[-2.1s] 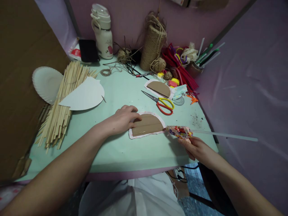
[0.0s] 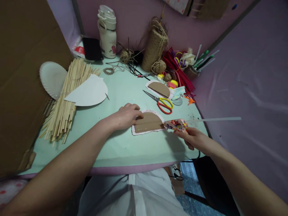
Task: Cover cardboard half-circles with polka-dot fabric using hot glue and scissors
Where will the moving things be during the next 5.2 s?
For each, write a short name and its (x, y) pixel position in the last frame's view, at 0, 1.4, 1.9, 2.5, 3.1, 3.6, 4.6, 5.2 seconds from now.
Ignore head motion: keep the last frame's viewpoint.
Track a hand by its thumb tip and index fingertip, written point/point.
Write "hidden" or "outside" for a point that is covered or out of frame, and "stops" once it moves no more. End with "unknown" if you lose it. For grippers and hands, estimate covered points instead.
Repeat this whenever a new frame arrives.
floral patterned hot glue gun: (176, 125) (196, 124) stops
left hand: (136, 121)/(143, 118) (140, 120)/(141, 122) (139, 120)/(141, 122) (142, 121)/(143, 125) (144, 132)/(142, 125) (144, 130)/(142, 126) (145, 129)/(144, 125) (144, 131)/(142, 126)
right hand: (174, 131)/(183, 138) (159, 131)/(158, 131) (157, 128)/(157, 130) (156, 126)/(157, 128) (156, 126)/(157, 128) (158, 126)/(158, 127) (147, 145)/(148, 131) (158, 132)/(159, 130)

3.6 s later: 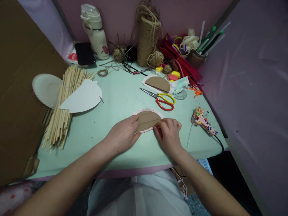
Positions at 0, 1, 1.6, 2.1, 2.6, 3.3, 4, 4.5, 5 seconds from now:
left hand: (141, 131)/(139, 127) (141, 131)/(141, 125) (140, 132)/(139, 127) (140, 135)/(139, 126) (138, 137)/(138, 128) (140, 130)/(139, 129) (138, 130)/(139, 128) (140, 132)/(139, 129) (131, 125)/(138, 125)
right hand: (156, 125)/(157, 127) (145, 147)/(145, 132) (157, 132)/(158, 130) (156, 128)/(157, 130) (158, 130)/(158, 133) (201, 82)/(200, 83) (191, 93)/(192, 89) (165, 81)/(160, 78) (136, 90)/(142, 94)

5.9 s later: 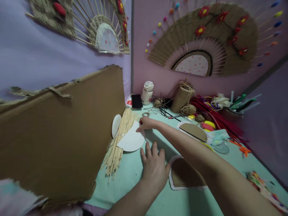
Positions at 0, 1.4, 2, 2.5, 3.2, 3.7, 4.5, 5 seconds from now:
small white curved paper piece: (136, 130) (181, 143) (158, 133) (176, 150) (204, 179) (193, 182) (178, 186) (179, 193)
left hand: (169, 160)/(162, 152) (169, 146)/(161, 138) (158, 139)/(144, 128) (192, 149)/(184, 139) (178, 164)/(184, 164) stops
right hand: (137, 125)/(137, 122) (198, 143)/(197, 141) (197, 158)/(192, 158) (216, 161)/(207, 157) (214, 187)/(206, 179) (205, 191)/(196, 180) (189, 191)/(182, 182) (189, 194)/(178, 183)

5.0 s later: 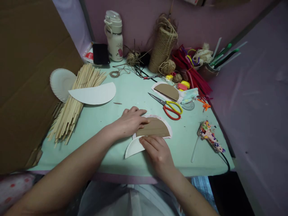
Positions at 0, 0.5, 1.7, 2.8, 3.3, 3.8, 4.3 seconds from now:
small white curved paper piece: (136, 146) (134, 146) (141, 149) (144, 138) (148, 140) (153, 141) (169, 135)
right hand: (145, 146)/(138, 139) (144, 145)/(137, 139) (149, 144)/(141, 141) (154, 144)/(143, 136) (159, 146)/(149, 138) (162, 145)/(154, 137) (183, 140)/(172, 129)

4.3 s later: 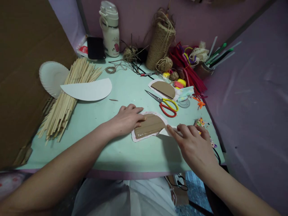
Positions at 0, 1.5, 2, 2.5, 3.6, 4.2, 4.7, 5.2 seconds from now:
floral patterned hot glue gun: (202, 125) (202, 125) (202, 125) (202, 125) (178, 145) (155, 146) stops
small white curved paper piece: (165, 132) (199, 170) hidden hidden hidden hidden hidden hidden
right hand: (178, 136)/(168, 126) (200, 169)/(195, 171) unknown

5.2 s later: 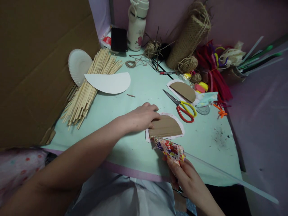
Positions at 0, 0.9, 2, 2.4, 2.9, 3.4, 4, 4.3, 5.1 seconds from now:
floral patterned hot glue gun: (171, 149) (179, 148) (188, 147) (190, 146) (196, 146) (200, 146) (202, 145) (231, 148) (230, 150)
left hand: (154, 126)/(160, 121) (153, 124)/(158, 121) (152, 122)/(158, 121) (153, 122)/(158, 121) (153, 123)/(158, 120) (153, 122)/(159, 120) (152, 123)/(159, 120) (153, 123)/(159, 121) (161, 111)/(160, 114)
right hand: (167, 157)/(172, 178) (175, 155)/(179, 177) (182, 153)/(184, 174) (185, 153)/(185, 171) (190, 152)/(187, 167) (195, 150)/(190, 163) (196, 150)/(191, 159) (218, 152)/(215, 154) (194, 134)/(191, 129)

